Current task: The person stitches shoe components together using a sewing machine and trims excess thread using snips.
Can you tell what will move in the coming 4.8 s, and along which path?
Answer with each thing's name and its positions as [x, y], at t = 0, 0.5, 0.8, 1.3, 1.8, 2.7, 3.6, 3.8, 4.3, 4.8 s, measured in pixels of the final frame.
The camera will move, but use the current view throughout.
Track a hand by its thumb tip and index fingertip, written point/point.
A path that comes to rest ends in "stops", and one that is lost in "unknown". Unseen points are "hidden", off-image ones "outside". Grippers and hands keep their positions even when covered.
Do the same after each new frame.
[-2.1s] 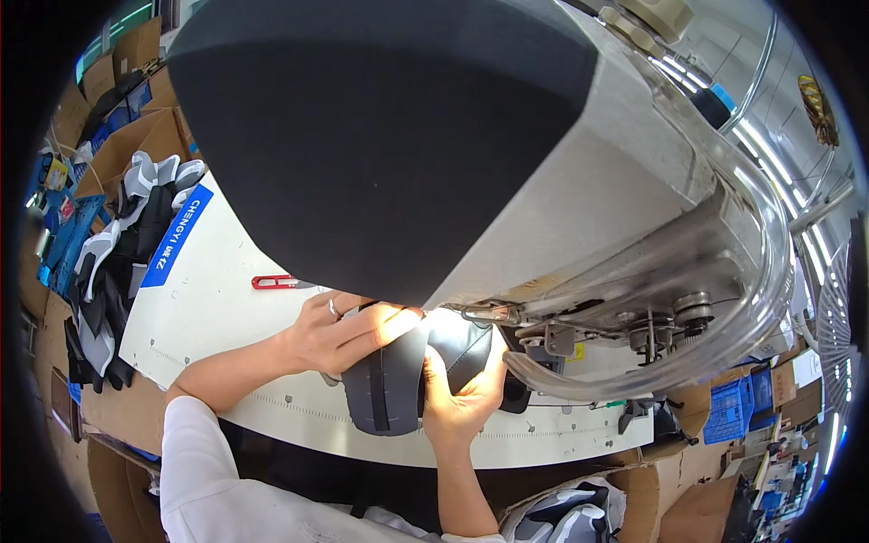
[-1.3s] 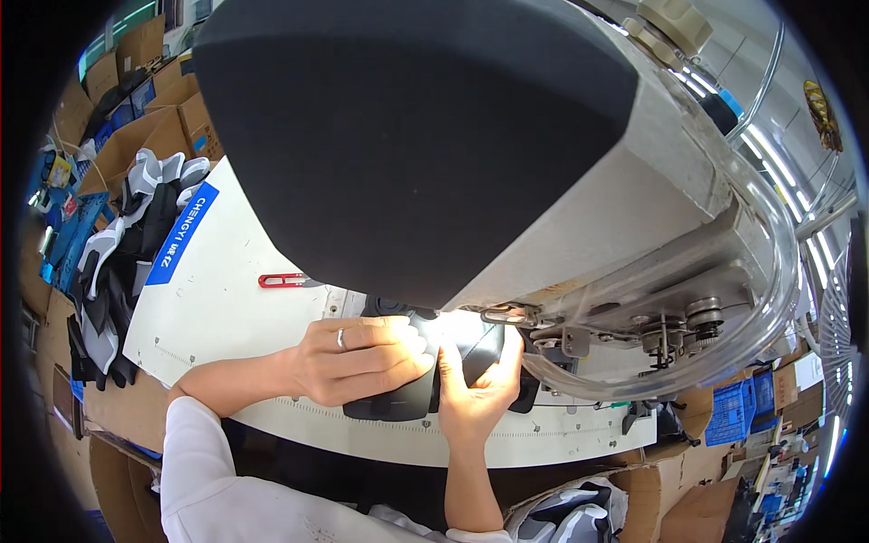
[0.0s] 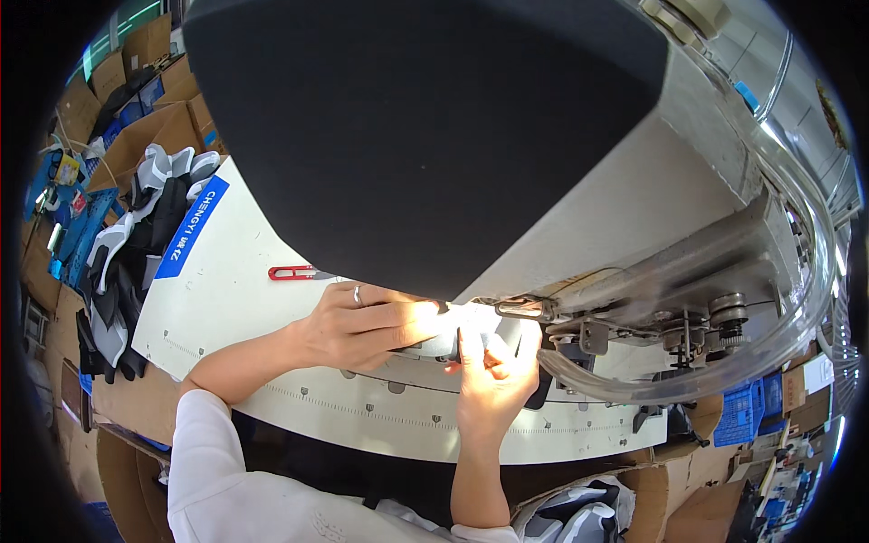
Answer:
black and grey shoe upper: [441, 339] [448, 329] [453, 320] [428, 312] [410, 275] [324, 397] [397, 384] stops
left hand: [390, 323]/[420, 324] [414, 331]/[431, 329] [405, 322]/[429, 323] [398, 305]/[423, 309] [390, 265]/[411, 238] [254, 424]/[262, 385] [412, 333]/[401, 347] [415, 327]/[405, 340] [412, 317]/[406, 330] [420, 326]/[412, 302]
right hand: [468, 329]/[505, 306] [471, 331]/[494, 319] [472, 326]/[489, 315] [479, 338]/[498, 318] [459, 356]/[481, 336] [413, 380]/[409, 365] [478, 344]/[476, 333] [477, 343]/[473, 330] [475, 342]/[472, 327] [469, 362]/[483, 341]

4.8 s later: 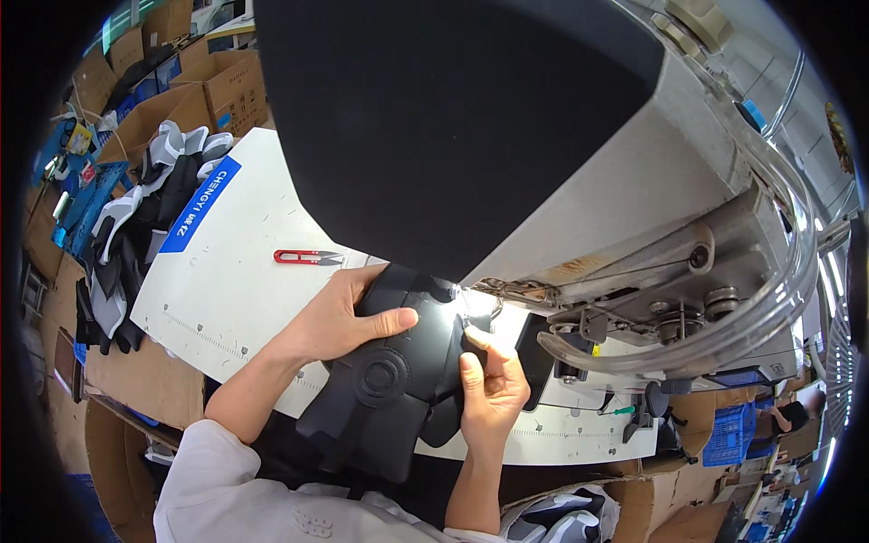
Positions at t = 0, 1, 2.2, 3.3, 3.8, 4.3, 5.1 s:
black and grey shoe upper: [394, 367] [417, 349] [428, 357] [435, 352] [447, 350] [450, 347] [403, 366]
left hand: [420, 316]/[413, 292] [371, 442]/[424, 429] [344, 387]/[414, 381] [374, 360]/[436, 356] [376, 343]/[434, 335] [391, 335]/[437, 326] [346, 438]/[394, 373]
right hand: [465, 357]/[481, 337] [466, 378]/[450, 370] [474, 370]/[471, 376] [492, 328]/[493, 314] [520, 310]/[512, 309] [520, 315]/[511, 314] [441, 369]/[458, 337]

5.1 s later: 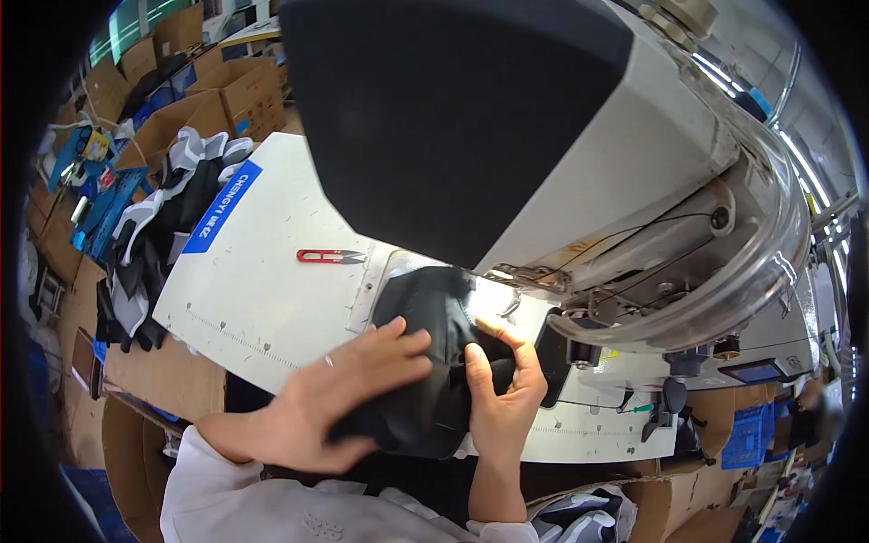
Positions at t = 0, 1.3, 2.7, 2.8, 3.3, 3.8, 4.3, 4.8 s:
black and grey shoe upper: [424, 360] [309, 206] [443, 337] [438, 334] [448, 327] [426, 291] [335, 221] [341, 331]
left hand: [366, 429]/[414, 365] [299, 183]/[317, 159] [427, 326]/[440, 325] [417, 326]/[430, 326] [424, 312]/[436, 313] [403, 304]/[434, 297] [297, 205]/[330, 123] [336, 318]/[338, 254]
right hand: [461, 364]/[478, 333] [553, 336]/[567, 321] [518, 315]/[525, 306] [511, 309]/[520, 301] [524, 306]/[531, 304] [541, 294]/[541, 297] [355, 283]/[362, 255] [391, 353]/[388, 329]

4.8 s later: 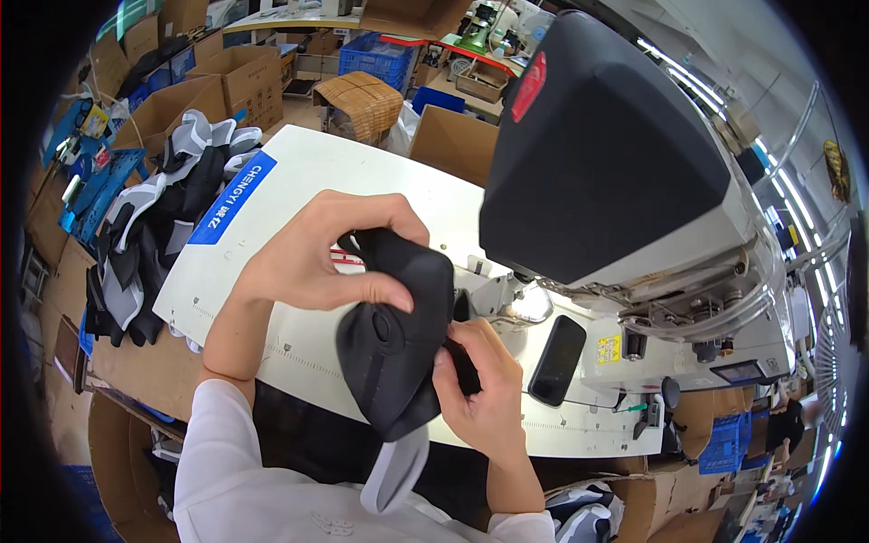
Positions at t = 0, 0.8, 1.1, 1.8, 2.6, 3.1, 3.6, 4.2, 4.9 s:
black and grey shoe upper: [401, 333] [451, 374] [453, 383] [457, 401] [434, 366] [431, 363] [431, 358] [439, 355] [442, 372]
red thread snips: [345, 257] [345, 257] [345, 257] [345, 257] [345, 257] [345, 257] [345, 257] [345, 257] [340, 277]
left hand: [412, 320]/[408, 257] [450, 345]/[436, 300] [451, 346]/[442, 300] [463, 350]/[460, 319] [459, 271]/[469, 259] [447, 255]/[456, 241] [432, 236]/[443, 222] [443, 244]/[453, 232] [328, 286]/[339, 271]
right hand: [439, 353]/[441, 330] [493, 386]/[461, 369] [500, 381]/[474, 345] [486, 371]/[483, 379] [487, 327]/[492, 326] [487, 329]/[488, 330] [487, 328]/[489, 332] [507, 330]/[497, 343] [409, 406]/[407, 403]

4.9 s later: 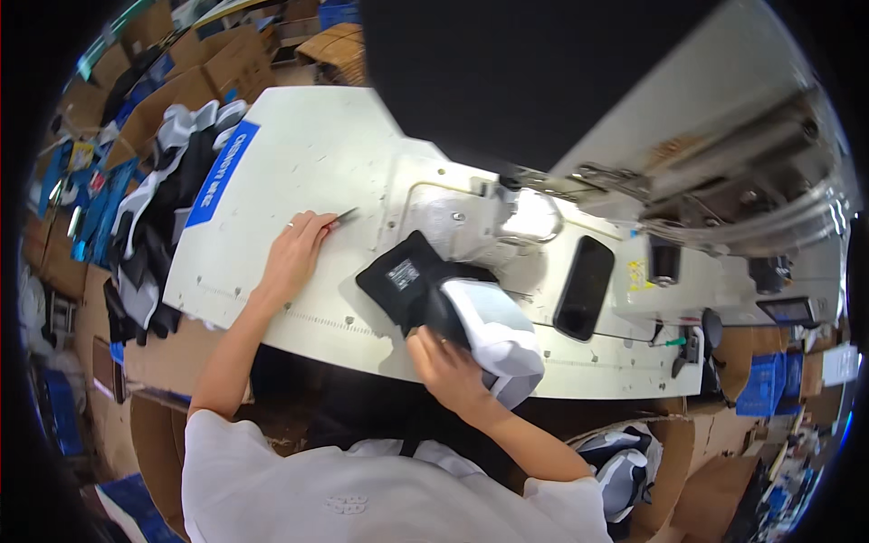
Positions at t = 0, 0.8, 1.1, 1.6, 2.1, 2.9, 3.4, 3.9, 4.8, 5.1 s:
black and grey shoe upper: [455, 310] [454, 310] [467, 316] [488, 327] [347, 380] hidden hidden hidden hidden hidden
red thread snips: [335, 223] [374, 325] [401, 276] [436, 278] [299, 230] stops
black and grey shoe upper: hidden hidden hidden hidden hidden [191, 156] [172, 138] [326, 404] [319, 156] [366, 202]
left hand: [325, 235]/[333, 217] [373, 327]/[372, 318] [410, 281]/[402, 263] [441, 284]/[433, 269] [284, 355]/[266, 340] [200, 171]/[181, 167] [154, 137]/[144, 137] [286, 436]/[277, 393] [331, 158]/[338, 118] [370, 161]/[375, 137]
right hand: [422, 350]/[419, 347] [426, 351]/[425, 349] [428, 356]/[429, 330] [432, 348]/[451, 307] [347, 396]/[344, 383] [364, 350]/[360, 337] [366, 342]/[362, 331] [337, 407]/[342, 351] [572, 171]/[569, 172] [558, 156]/[558, 161]

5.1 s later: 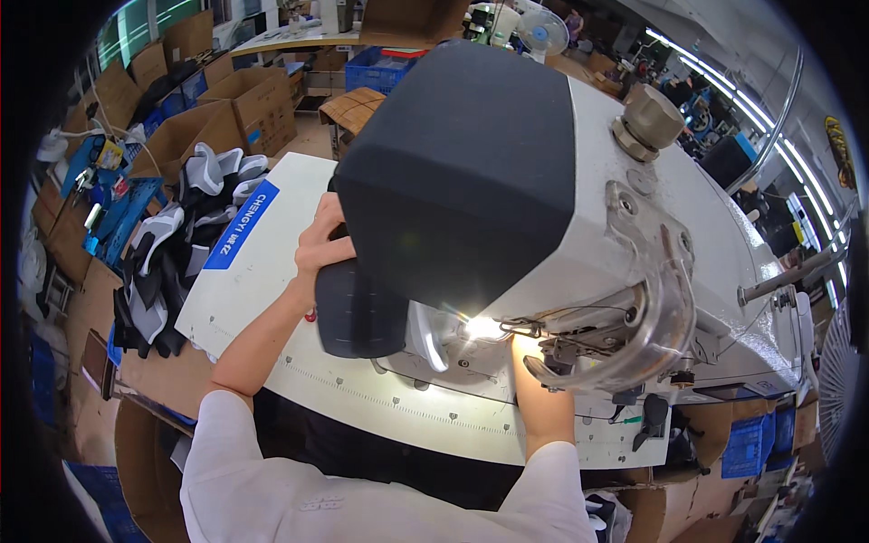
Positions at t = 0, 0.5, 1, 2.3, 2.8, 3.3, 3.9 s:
black and grey shoe upper: [367, 292] [436, 364] [432, 359] [443, 370] [432, 361] [385, 328] [374, 319]
small black fabric piece: hidden [505, 363] [507, 349] [504, 349] [496, 348] [506, 365] [515, 383]
left hand: [374, 257]/[379, 241] [446, 352]/[459, 339] [444, 346]/[454, 323] [445, 350]/[468, 336] [441, 338]/[466, 313] [420, 291]/[438, 278] [415, 292]/[427, 283]
right hand: [535, 258]/[536, 261] [513, 350]/[527, 354] [509, 354]/[502, 331] [486, 357]/[510, 330] [480, 353]/[496, 333] [532, 349]/[535, 343] [531, 357]/[538, 341]

